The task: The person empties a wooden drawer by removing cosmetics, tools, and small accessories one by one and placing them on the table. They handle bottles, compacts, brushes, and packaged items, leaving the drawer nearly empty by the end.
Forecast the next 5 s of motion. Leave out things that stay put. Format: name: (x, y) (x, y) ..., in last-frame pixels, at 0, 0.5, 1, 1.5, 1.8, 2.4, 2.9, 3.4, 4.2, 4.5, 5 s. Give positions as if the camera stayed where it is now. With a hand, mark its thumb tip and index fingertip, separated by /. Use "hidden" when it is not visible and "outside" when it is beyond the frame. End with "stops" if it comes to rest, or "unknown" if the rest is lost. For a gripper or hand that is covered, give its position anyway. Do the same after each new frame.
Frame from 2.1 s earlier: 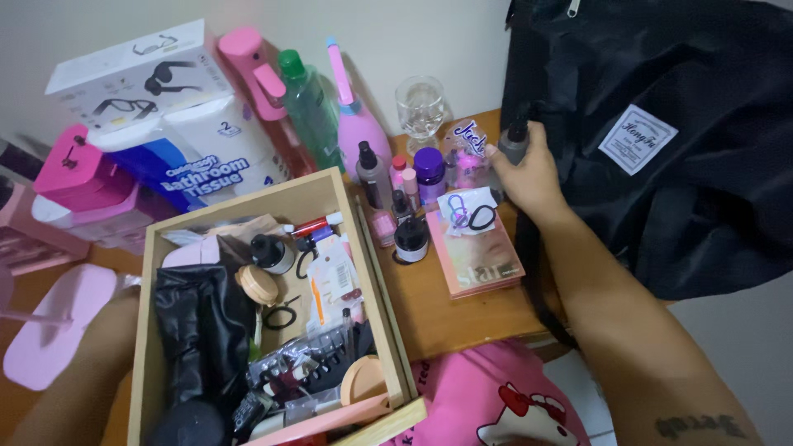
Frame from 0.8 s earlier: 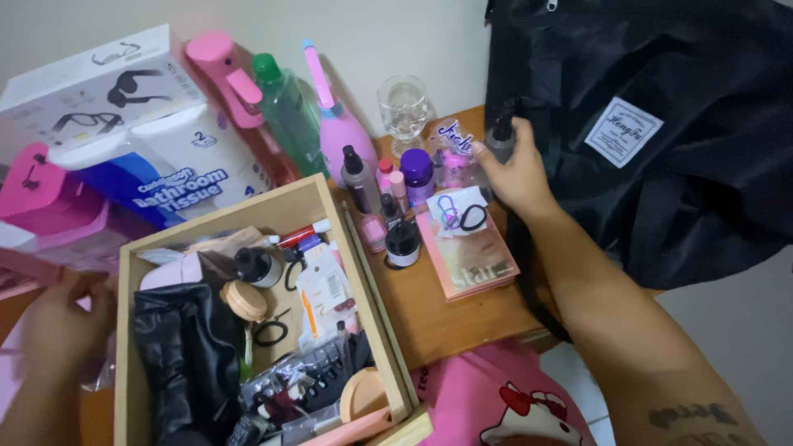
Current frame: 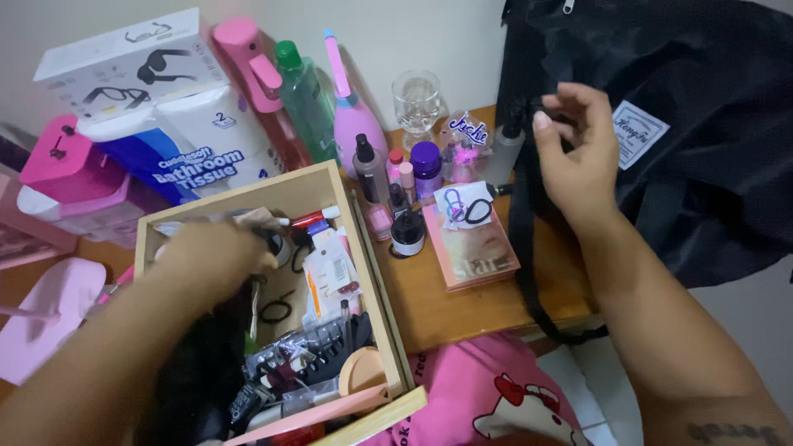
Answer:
clear bag of black hair accessories: (104, 310) (104, 310) (104, 310) (104, 310) (104, 310) (104, 310) (104, 310) (104, 310) (112, 315) (80, 290) (95, 281)
round peach compact: (337, 238) (416, 200) (466, 186) stops
small white jar with black cap: (273, 244) (273, 244) (273, 244) (279, 243) (277, 229) (444, 225) (467, 223) stops
left hand: (267, 269)/(255, 263) (406, 200)/(405, 184) (129, 189)/(122, 186) (274, 254)/(275, 228) (272, 251)/(267, 209) (432, 246)/(436, 197) (330, 212)/(323, 168) (119, 273)/(100, 262) (107, 338)/(89, 328) (73, 262)/(54, 255) (122, 266)/(110, 263)
right hand: (537, 118)/(556, 88) (428, 206)/(425, 162) (472, 177)/(488, 147) (466, 175)/(475, 145) (461, 182)/(467, 153) (433, 253)/(435, 163) (454, 241)/(479, 173) (461, 231)/(493, 169) (461, 236)/(484, 180) (462, 232)/(486, 179) (465, 231)/(482, 186)

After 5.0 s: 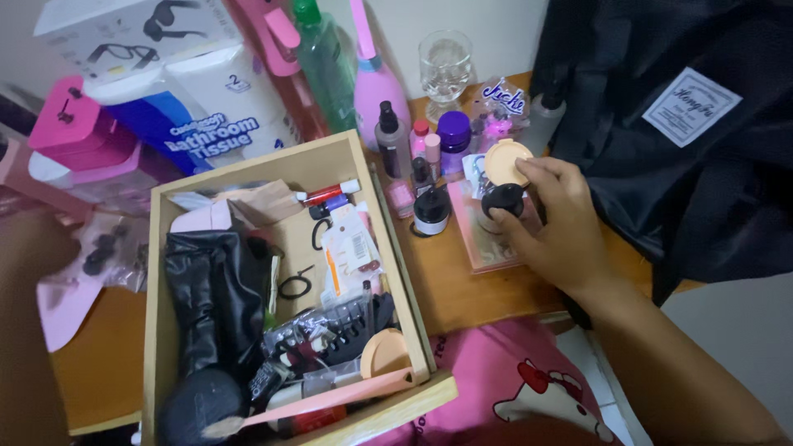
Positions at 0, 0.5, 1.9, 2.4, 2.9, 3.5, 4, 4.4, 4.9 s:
flat beige paper packet: (263, 202) hidden (577, 187) (604, 250) stops
small white packet with barcode: (356, 245) (356, 245) (346, 236) (328, 220) (352, 187) (560, 174) (551, 198) stops
white and orange tube: (337, 275) (337, 275) hidden (330, 252) (371, 268) (368, 218) (387, 202) (595, 123) (568, 179)
thin dark cosmetic pencil: hidden hidden hidden hidden hidden hidden (361, 268) (354, 274) (347, 282)
left hand: (133, 234)/(121, 231) (281, 216)/(288, 205) (338, 260)/(316, 229) (336, 230)/(316, 220) (368, 206)/(365, 189) (366, 225)/(364, 195) (371, 206)/(373, 172) (365, 273)/(348, 256) (333, 241)/(325, 243)
right hand: (499, 213)/(522, 164) (499, 220)/(519, 173) (591, 200)/(609, 170) (541, 207)/(554, 164) (379, 237)/(385, 189) (571, 180)/(587, 163) (412, 246)/(415, 170) (581, 155)/(615, 124) (577, 182)/(597, 160)

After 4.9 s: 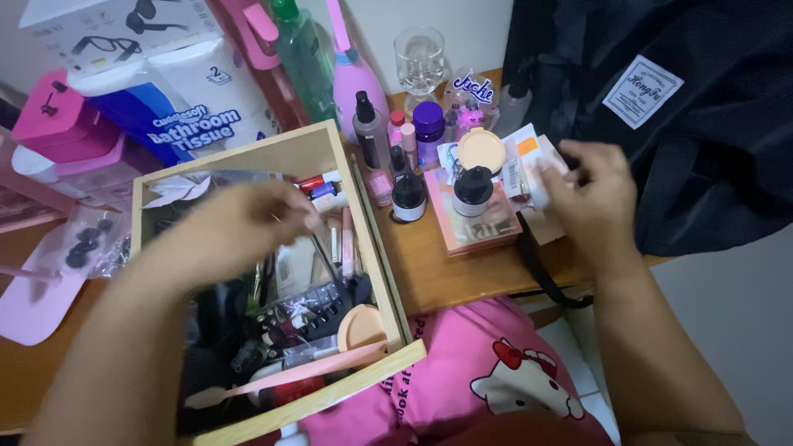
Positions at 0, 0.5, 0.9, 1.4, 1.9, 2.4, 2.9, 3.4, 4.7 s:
white and orange tube: (533, 164) (526, 187) stops
thin dark cosmetic pencil: (327, 263) (355, 192) (400, 238) (391, 252) hidden hidden hidden hidden hidden
black card of stud earrings in plastic: (301, 312) (301, 312) (286, 321) (295, 257) (277, 221) (537, 68) (536, 121) (536, 126) (530, 131)
long black hair clip: (338, 306) (338, 306) (338, 306) (338, 306) (338, 306) (338, 306) (338, 306) (362, 287) (382, 210)
left hand: (314, 224)/(307, 228) (318, 177)/(322, 164) (328, 312)/(322, 279) (302, 226)/(298, 219) (244, 184)/(250, 167) (233, 163)/(233, 141) (243, 193)/(239, 177) (364, 314)/(356, 283) (334, 239)/(322, 232)
right hand: (543, 168)/(560, 147) (381, 219)/(363, 172) (404, 247)/(399, 229) (383, 229)/(378, 204) (336, 214)/(335, 206) (570, 90)/(574, 85) (556, 153)/(600, 122) (567, 155)/(592, 130) (390, 230)/(405, 198)

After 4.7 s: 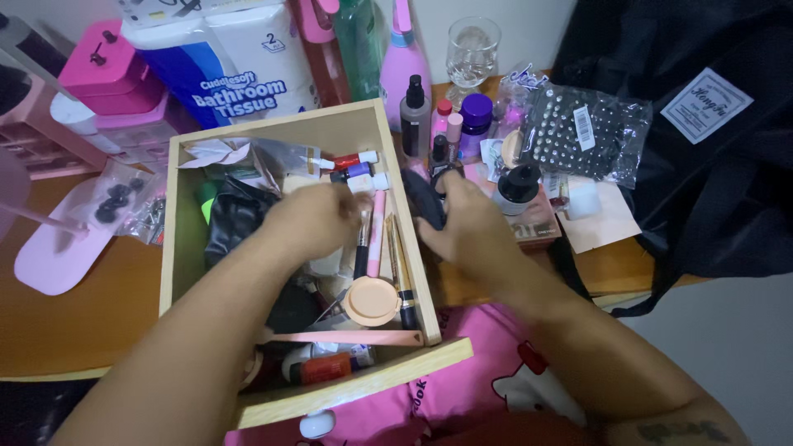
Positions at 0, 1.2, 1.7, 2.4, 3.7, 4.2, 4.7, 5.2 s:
long black hair clip: (424, 201) (425, 233) stops
makeup brush with black and silver handle: (363, 242) (415, 154) (440, 173) (424, 198) (418, 195) stops
pink cosmetic pen: (375, 233) (375, 233) (375, 233) (381, 224) (432, 162) (428, 184) stops
gold tube with black cap: (400, 273) (400, 273) (400, 273) (400, 273) (400, 273) (401, 294) (397, 227) (444, 161)
left hand: (362, 224)/(349, 216) (410, 193)/(380, 177) (376, 234)/(353, 219) (386, 260)/(366, 250) (372, 215)/(362, 212) (390, 249)/(377, 233) (353, 137)/(342, 142) (354, 237)/(353, 210)
right hand: (421, 221)/(441, 190) (412, 163)/(405, 163) (436, 190)/(451, 172) (417, 205)/(431, 193) (450, 206)/(455, 173) (425, 211)/(441, 172) (387, 235)/(390, 183) (453, 181)/(459, 155)

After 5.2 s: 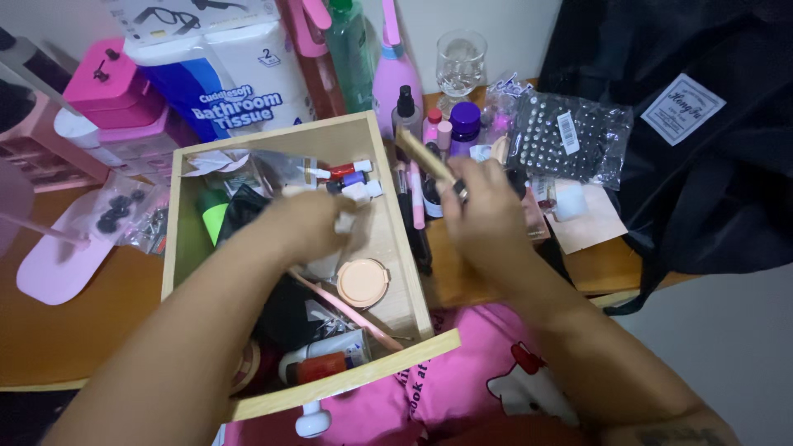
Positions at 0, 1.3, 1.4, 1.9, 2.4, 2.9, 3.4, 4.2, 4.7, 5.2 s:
gold tube with black cap: (430, 164) (432, 210) stops
round peach compact: (362, 282) (459, 172) (461, 165) (417, 160) (418, 161) stops
clear packet of white pads: (325, 264) (325, 264) (325, 264) (333, 239) (322, 180) (383, 138) (448, 140) (456, 151) stops
black leather pouch: (244, 217) (244, 217) (244, 217) (244, 217) (244, 217) (244, 217) (244, 217) (224, 90) (351, 120) (509, 110)
left hand: (353, 242)/(352, 216) (376, 217)/(359, 217) (351, 226)/(333, 222) (338, 249)/(307, 236) (321, 194)/(309, 186) (347, 173)/(345, 162) (253, 162)/(233, 157) (187, 61)/(179, 45) (301, 103)/(314, 107) (318, 163)/(310, 159)
right hand: (446, 186)/(451, 161) (469, 188)/(481, 159) (467, 179)/(479, 156) (425, 161)/(437, 146) (427, 159)/(433, 143) (403, 181)/(418, 125) (457, 162)/(473, 131) (402, 191)/(412, 155) (411, 175)/(422, 103) (535, 118)/(552, 87)

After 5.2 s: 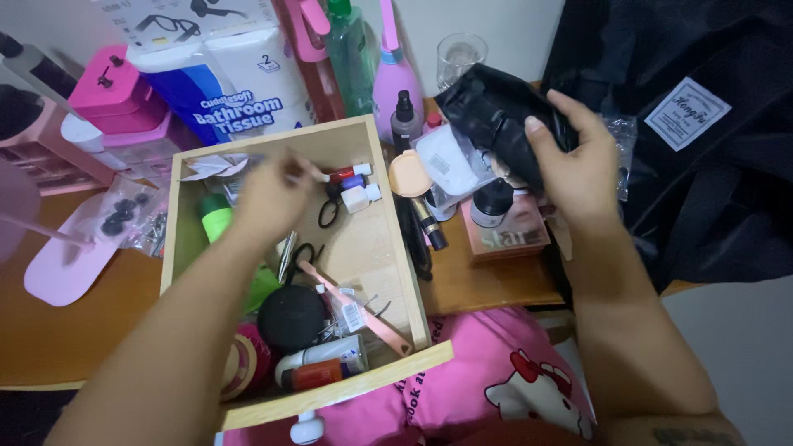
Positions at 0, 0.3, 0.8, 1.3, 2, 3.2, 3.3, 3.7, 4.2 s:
small pale bottle with white cap: (361, 197) (363, 196) (349, 183) (402, 156) (451, 231) stops
small purple bottle with black cap: (347, 183) (347, 183) (347, 183) (347, 183) (347, 183) (356, 218) (357, 217) (350, 210) (378, 199)
small red bottle with white cap: (348, 173) (348, 173) (348, 173) (348, 173) (348, 173) (352, 206) (350, 204) hidden hidden
left hand: (315, 173)/(307, 169) (358, 223)/(349, 194) (342, 208)/(337, 173) (386, 193)/(366, 120) (330, 234)/(330, 226) (353, 233)/(333, 197) (351, 236)/(329, 201) (347, 231)/(322, 205) (365, 228)/(349, 184)
right hand: (533, 125)/(550, 94) (542, 131)/(566, 102) (498, 156)/(511, 127) (423, 159)/(419, 102) (454, 240)/(448, 217) (471, 233)/(486, 202) (471, 234)/(484, 202) (461, 237)/(468, 206) (395, 235)/(365, 195)

